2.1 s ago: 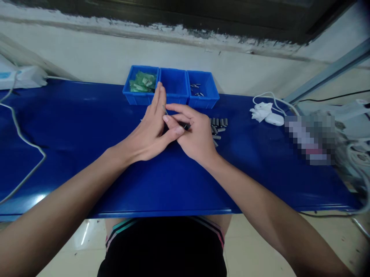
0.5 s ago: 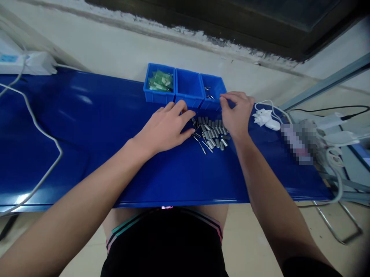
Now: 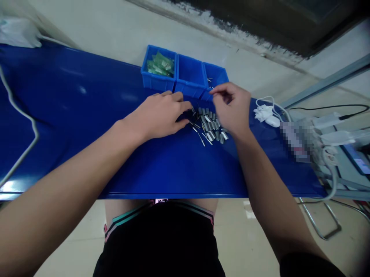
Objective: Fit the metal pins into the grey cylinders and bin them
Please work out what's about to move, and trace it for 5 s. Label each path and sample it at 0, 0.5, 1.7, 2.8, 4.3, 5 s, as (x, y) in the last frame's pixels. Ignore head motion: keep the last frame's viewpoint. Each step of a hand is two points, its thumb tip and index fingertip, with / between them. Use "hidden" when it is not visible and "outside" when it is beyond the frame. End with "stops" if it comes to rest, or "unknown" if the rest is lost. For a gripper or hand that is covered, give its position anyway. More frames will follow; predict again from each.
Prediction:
thin metal pin: hidden (189, 122) (203, 90) (196, 98) (223, 83) (215, 88)
left hand: (186, 119)/(190, 108) (177, 119)/(182, 120) (183, 109)/(185, 101) (193, 99)/(189, 104) (173, 116)/(180, 114) (173, 119)/(178, 109)
right hand: (212, 95)/(206, 93) (188, 126)/(185, 118) (209, 85)/(206, 86) (196, 104)/(191, 98) (225, 83)/(218, 82) (218, 85)/(216, 87)

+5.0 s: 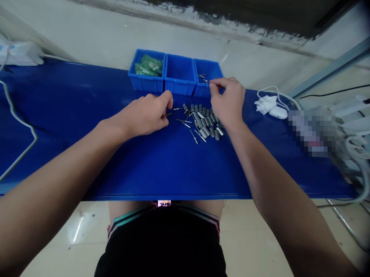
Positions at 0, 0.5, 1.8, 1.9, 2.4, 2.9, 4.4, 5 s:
thin metal pin: (169, 114) (173, 103) hidden hidden (205, 83) (205, 82) hidden hidden
thin metal pin: hidden hidden hidden hidden hidden hidden (186, 115) (189, 107)
left hand: (163, 119)/(169, 109) (169, 109)/(177, 98) (179, 95)/(177, 100) (182, 94)/(178, 100) (185, 126)/(193, 128) (181, 122)/(191, 127) (171, 119)/(178, 114) (173, 113)/(181, 107)
right hand: (208, 80)/(208, 83) (189, 87)/(191, 88) (185, 100)/(174, 85) (185, 99)/(174, 83) (212, 77)/(209, 80) (208, 81)/(205, 81) (181, 118)/(183, 119) (186, 112)/(183, 111)

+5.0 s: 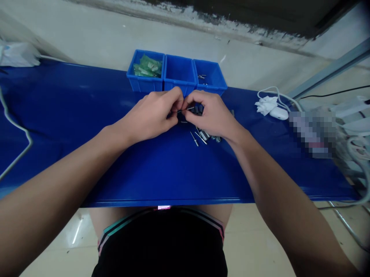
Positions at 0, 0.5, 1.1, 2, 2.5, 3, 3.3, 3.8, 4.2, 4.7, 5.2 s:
thin metal pin: (188, 109) (181, 109) (214, 70) (207, 86) (209, 85) hidden hidden hidden hidden hidden hidden
thin metal pin: (183, 122) (183, 122) (183, 122) (182, 123) (181, 126) (176, 127) (173, 127) (177, 92) (176, 100) (194, 77) (208, 83)
left hand: (173, 115)/(181, 108) (172, 112)/(178, 107) (170, 107)/(179, 108) (180, 125)/(189, 121) (176, 121)/(184, 120) (166, 127)/(176, 124) (163, 130)/(170, 125) (175, 97)/(180, 94) (178, 100)/(180, 101) (185, 94)/(183, 91) (187, 108)/(181, 107)
right hand: (186, 114)/(183, 113) (185, 113)/(175, 108) (222, 60)/(221, 72) (212, 75)/(213, 79) (213, 80)/(214, 80) (217, 76)/(213, 73) (204, 79)/(200, 81) (186, 91)/(181, 108) (184, 86)/(182, 98) (199, 73)/(200, 80) (215, 84)/(212, 83)

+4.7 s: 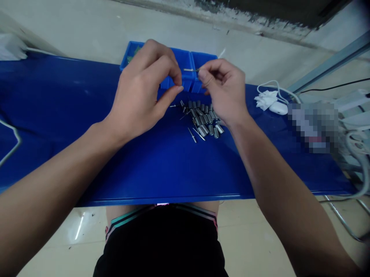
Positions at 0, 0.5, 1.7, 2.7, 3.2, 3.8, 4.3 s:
thin metal pin: (190, 70) (206, 78) hidden hidden hidden hidden hidden
thin metal pin: (184, 115) (184, 115) (180, 116) (177, 111) (175, 109) (194, 81) (201, 77)
left hand: (181, 88)/(179, 85) (184, 103)/(178, 102) (172, 115)/(177, 115) (169, 118)/(176, 110) (171, 113)/(178, 104) (181, 114)/(186, 113) (195, 141)/(208, 126)
right hand: (196, 66)/(198, 73) (213, 78)/(211, 78) (187, 105)/(183, 108) (177, 121)/(181, 120) (178, 113)/(181, 113) (186, 78)/(192, 71) (206, 75)/(203, 77)

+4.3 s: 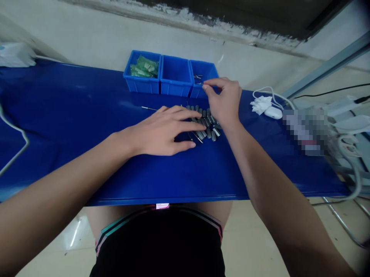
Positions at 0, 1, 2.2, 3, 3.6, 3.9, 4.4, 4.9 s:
left hand: (194, 143)/(206, 129) (184, 131)/(185, 131) (177, 82)/(168, 78) (165, 100)/(161, 79) (163, 98)/(156, 74) (144, 86)/(137, 60) (145, 110)/(153, 110) (160, 110)/(167, 110)
right hand: (204, 82)/(201, 83) (200, 80)/(201, 78) (173, 105)/(166, 81) (175, 79)/(175, 77) (172, 70)/(170, 76) (177, 49)/(171, 57) (177, 109)/(166, 109) (186, 105)/(190, 101)

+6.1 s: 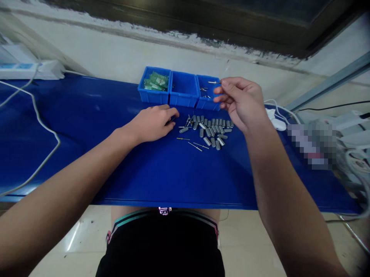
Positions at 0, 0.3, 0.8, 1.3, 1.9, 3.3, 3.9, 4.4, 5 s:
thin metal pin: (213, 82) (217, 99) hidden hidden hidden hidden hidden hidden hidden
left hand: (173, 122)/(177, 116) (171, 121)/(178, 115) (166, 123)/(175, 118) (166, 125)/(173, 119) (164, 123)/(170, 117) (174, 112)/(175, 96) (173, 117)/(174, 99) (172, 118)/(172, 101) (173, 119)/(178, 117)
right hand: (217, 78)/(220, 85) (220, 85)/(229, 98) (215, 83)/(219, 99) (215, 86)/(216, 100) (184, 137)/(186, 131) unknown

